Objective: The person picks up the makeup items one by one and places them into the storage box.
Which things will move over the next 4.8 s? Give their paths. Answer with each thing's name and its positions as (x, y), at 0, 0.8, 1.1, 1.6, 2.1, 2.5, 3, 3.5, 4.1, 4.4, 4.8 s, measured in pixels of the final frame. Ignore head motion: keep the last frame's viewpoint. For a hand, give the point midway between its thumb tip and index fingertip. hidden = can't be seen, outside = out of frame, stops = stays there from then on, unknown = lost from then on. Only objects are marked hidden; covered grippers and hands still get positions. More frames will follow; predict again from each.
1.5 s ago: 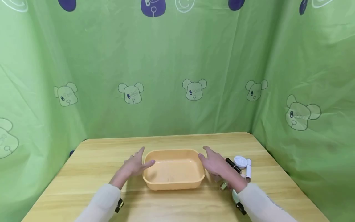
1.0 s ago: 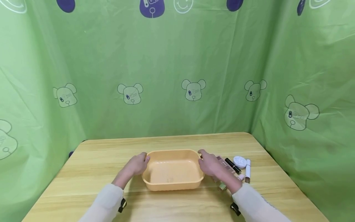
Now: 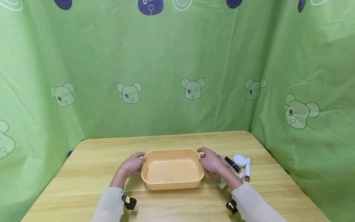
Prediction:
right hand: (207, 153) (207, 154) (206, 153) (207, 151) (218, 147) (224, 156) (224, 163) stops

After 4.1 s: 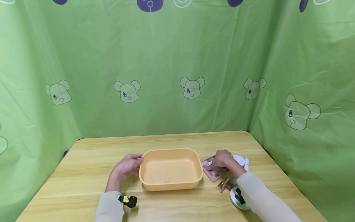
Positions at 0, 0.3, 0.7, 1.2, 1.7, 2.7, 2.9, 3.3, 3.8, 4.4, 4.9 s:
pink eyeshadow palette: (214, 168) (213, 168) (213, 168) (213, 165) (214, 162) (215, 158) (216, 158) (216, 154) (213, 146) (204, 140) (193, 146)
right hand: (222, 163) (221, 164) (221, 164) (222, 156) (225, 149) (228, 148) (228, 148) (228, 144) (226, 136) (217, 132) (204, 136)

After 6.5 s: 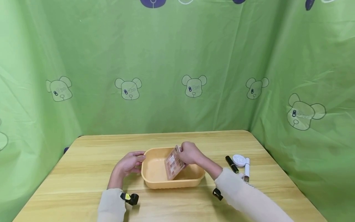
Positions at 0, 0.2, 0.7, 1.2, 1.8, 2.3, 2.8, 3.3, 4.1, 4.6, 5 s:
pink eyeshadow palette: (175, 163) (172, 164) (168, 165) (167, 166) (163, 168) (162, 169) stops
right hand: (189, 154) (187, 155) (184, 159) (185, 162) (181, 165) (180, 168) (179, 170) (181, 171) (183, 169) (186, 155) (191, 146)

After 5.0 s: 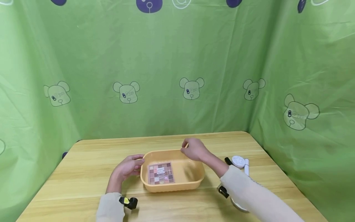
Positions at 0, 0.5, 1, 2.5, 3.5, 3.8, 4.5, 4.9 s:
right hand: (190, 148) (200, 143) (211, 144) (237, 161) stops

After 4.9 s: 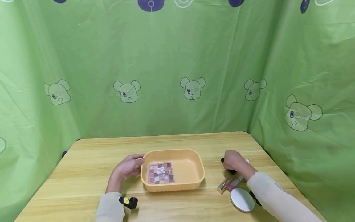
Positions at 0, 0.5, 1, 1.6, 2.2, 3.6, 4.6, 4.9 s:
black lipstick tube: (229, 166) (228, 166) (228, 166) (221, 159) (204, 152) (186, 166) (187, 170) (187, 170)
right hand: (237, 164) (236, 165) (236, 165) (231, 157) (215, 152) (194, 165) (197, 169) (197, 169)

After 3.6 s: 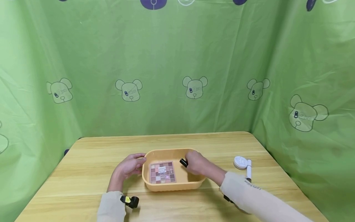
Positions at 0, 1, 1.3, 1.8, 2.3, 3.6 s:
right hand: (195, 165) (199, 169) (199, 169) (200, 168) (199, 156) (230, 148)

